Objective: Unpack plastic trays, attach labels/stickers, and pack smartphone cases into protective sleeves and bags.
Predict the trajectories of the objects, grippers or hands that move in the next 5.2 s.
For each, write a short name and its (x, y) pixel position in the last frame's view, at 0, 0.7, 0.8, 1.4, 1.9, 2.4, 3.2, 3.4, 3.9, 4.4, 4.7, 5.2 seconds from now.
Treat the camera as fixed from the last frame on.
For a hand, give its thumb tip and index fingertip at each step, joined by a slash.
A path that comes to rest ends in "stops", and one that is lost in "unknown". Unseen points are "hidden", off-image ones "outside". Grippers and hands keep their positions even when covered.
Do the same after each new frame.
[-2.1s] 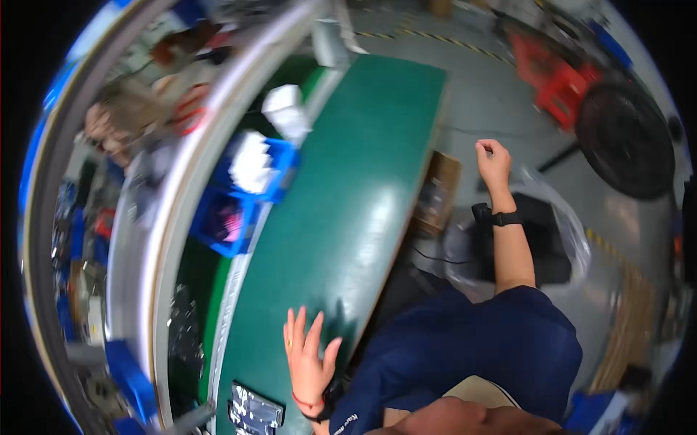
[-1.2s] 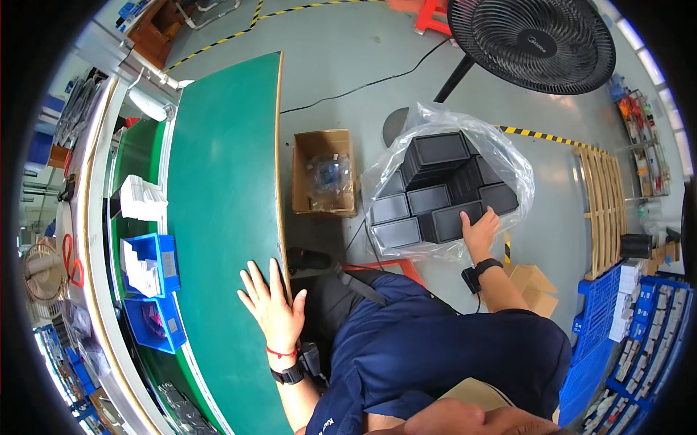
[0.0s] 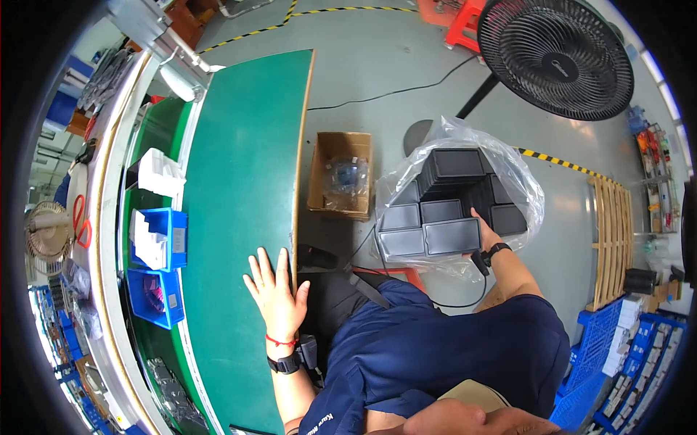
large stack of black trays: (451, 236) (458, 216) (448, 184) (220, 127) (207, 123) (214, 116) stops
small stack of black trays: hidden hidden hidden hidden hidden (192, 316) (230, 379) (227, 366) (221, 344) (227, 340) (227, 324) (234, 285)
left hand: (303, 286)/(281, 252) (318, 280)/(295, 249) (322, 278)/(298, 248) (256, 230)/(243, 216) (226, 132)/(228, 142) (223, 321)/(218, 319) (238, 407)/(249, 408) (243, 410)/(254, 418) (233, 387)/(248, 395) (226, 364)/(239, 375) (239, 335)/(247, 340) (238, 299)/(252, 305)
right hand: (472, 209)/(457, 229) (511, 197)/(498, 194) (512, 168)/(491, 160) (243, 101)/(262, 63) (216, 122)/(219, 97) (178, 191)/(181, 179) (230, 378)/(236, 374) (222, 358)/(229, 355) (219, 340)/(228, 338) (224, 326)/(232, 328) (229, 316)/(237, 317) (237, 273)/(245, 277)

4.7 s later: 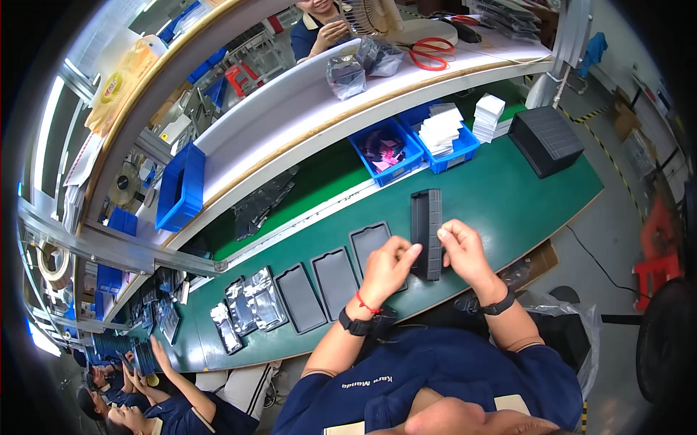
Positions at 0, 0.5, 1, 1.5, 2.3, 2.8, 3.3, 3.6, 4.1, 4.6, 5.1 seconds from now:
large stack of black trays: (546, 140) (546, 140) (546, 140) (546, 140) (535, 131) (542, 132) stops
black plastic tray: hidden hidden (455, 232) (393, 242) (331, 277) stops
black plastic tray: hidden hidden (513, 218) (434, 226) (368, 261) stops
black plastic tray: hidden hidden hidden hidden hidden hidden hidden (472, 209) (410, 235) stops
black plastic tray: hidden hidden hidden hidden hidden hidden hidden hidden hidden (481, 206) (436, 214)
small stack of black trays: (426, 234) (463, 226) hidden hidden hidden hidden hidden hidden hidden hidden hidden
small stack of black trays: hidden hidden hidden hidden hidden (505, 166) (487, 197) (522, 196) (503, 207) (535, 203) hidden
left hand: (418, 248)/(409, 256) (455, 235)/(447, 248) (479, 258)/(470, 249) (406, 273)/(408, 252) (540, 152)/(531, 162) (513, 183)/(507, 180) (491, 208)/(487, 215) (486, 213)/(478, 220) (488, 214)/(476, 225) (502, 204)/(489, 212) (541, 204)/(534, 218)
right hand: (437, 233)/(438, 240) (478, 226)/(476, 233) (530, 209)/(526, 219) (444, 235)/(458, 219) (538, 141)/(551, 131) (537, 137)/(554, 126) (495, 202)/(498, 208) (534, 196)/(532, 203) (509, 208)/(510, 217) (546, 204)/(543, 211) (552, 208)/(550, 216)

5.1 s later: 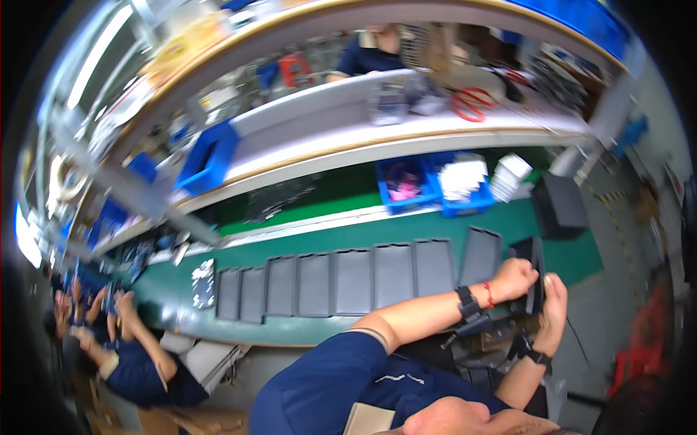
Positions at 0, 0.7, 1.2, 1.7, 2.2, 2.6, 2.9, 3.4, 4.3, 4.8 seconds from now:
black plastic tray: (522, 264) (483, 248) stops
black plastic tray: (537, 277) (516, 267) (516, 256) stops
bunch of pink and purple stickers: hidden hidden hidden hidden hidden hidden hidden (327, 227) (215, 328) (222, 326)
pink and purple sticker: hidden hidden hidden hidden hidden hidden hidden hidden (238, 296) (212, 298)
left hand: (537, 272)/(526, 283) (488, 292)/(494, 272) (290, 309)/(295, 284) (277, 320)/(263, 304) (286, 311)/(272, 299) (283, 309)/(270, 296) (281, 305)/(270, 293) (319, 266)/(335, 252) (220, 329)/(225, 324) (227, 326)/(227, 323)
right hand: (546, 278)/(542, 285) (529, 279)/(536, 271) (453, 231)/(458, 210) (409, 185)/(410, 176) (410, 176)/(415, 170) (412, 177)/(414, 168) (415, 178)/(416, 175) (350, 244)/(341, 225) (228, 285)/(229, 282) (229, 311)/(228, 305)

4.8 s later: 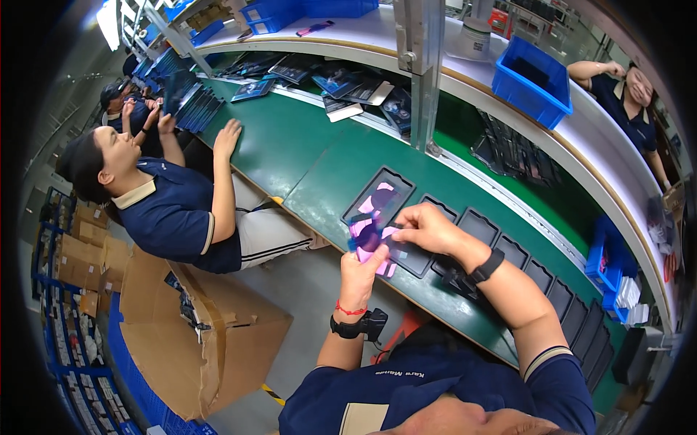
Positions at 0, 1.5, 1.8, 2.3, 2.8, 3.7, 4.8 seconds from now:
bunch of pink and purple stickers: (370, 241) (450, 248) (468, 246) (506, 261) (532, 281) (565, 315) (587, 350)
pink and purple sticker: (390, 237) (424, 242) stops
pink and purple sticker: hidden (476, 251) (501, 282) stops
left hand: (380, 247)/(379, 242) (460, 258)/(459, 252) (477, 262)/(478, 254) (508, 275)/(512, 272) (531, 292)/(536, 297) (562, 326)/(565, 323) (574, 354)/(577, 348)
right hand: (397, 233)/(398, 225) (480, 258)/(481, 246) (506, 264)/(513, 248) (532, 286)/(544, 274) (547, 309)/(556, 300) (570, 328)/(572, 328) (594, 353)/(595, 353)

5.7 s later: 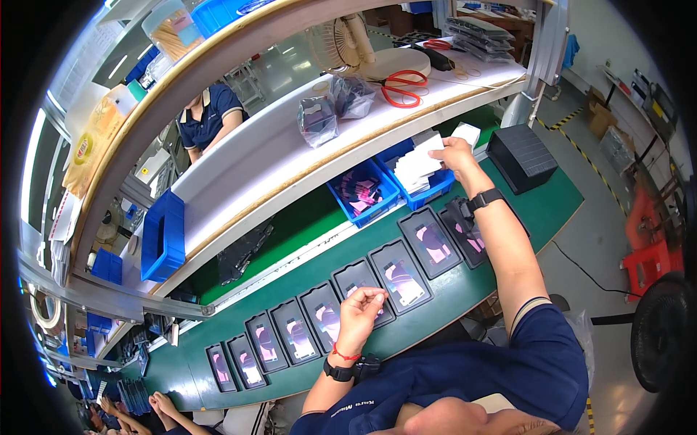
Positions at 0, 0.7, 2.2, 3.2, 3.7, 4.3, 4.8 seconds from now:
bunch of white packets: (420, 162) (344, 284) (247, 393) (249, 385) (252, 374) (262, 365) (265, 355)
white packet: hidden hidden hidden hidden hidden (273, 361) (304, 329)
left hand: (382, 298)/(383, 293) (341, 281)/(353, 268) (250, 383)/(242, 377) (254, 383)/(244, 377) (262, 371)/(250, 363) (271, 364)/(260, 350) (274, 352)/(264, 344)
right hand: (428, 153)/(431, 146) (361, 266)/(362, 247) (251, 371)/(245, 365) (255, 360)/(247, 352) (277, 347)/(274, 340) (272, 354)/(270, 353) (305, 321)/(304, 316)

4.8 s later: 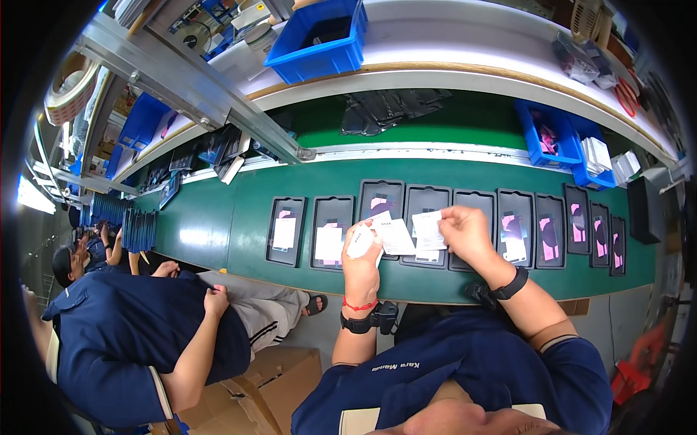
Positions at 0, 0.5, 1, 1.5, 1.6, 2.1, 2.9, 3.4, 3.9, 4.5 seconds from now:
bunch of white packets: (368, 237) (386, 231) (460, 231) (493, 236) (498, 236) (520, 245) (527, 230) (529, 226) (540, 224) (547, 228)
white packet: hidden hidden hidden hidden hidden hidden (560, 237) (589, 222) stops
left hand: (381, 239)/(372, 223) (405, 232)/(396, 216) (470, 229)/(473, 213) (503, 244)/(501, 228) (508, 246)/(506, 230) (526, 251)/(529, 234) (540, 241)/(536, 228) (539, 231)/(538, 222) (546, 233)/(543, 224) (550, 241)/(548, 228)
right hand: (438, 222)/(438, 216) (463, 227)/(460, 230) (501, 232)/(500, 223) (507, 238)/(514, 217) (509, 239)/(515, 221) (544, 238)/(544, 233) (555, 238)/(558, 234) (570, 226)/(578, 213) (559, 234)/(563, 223) (558, 240)/(562, 238)

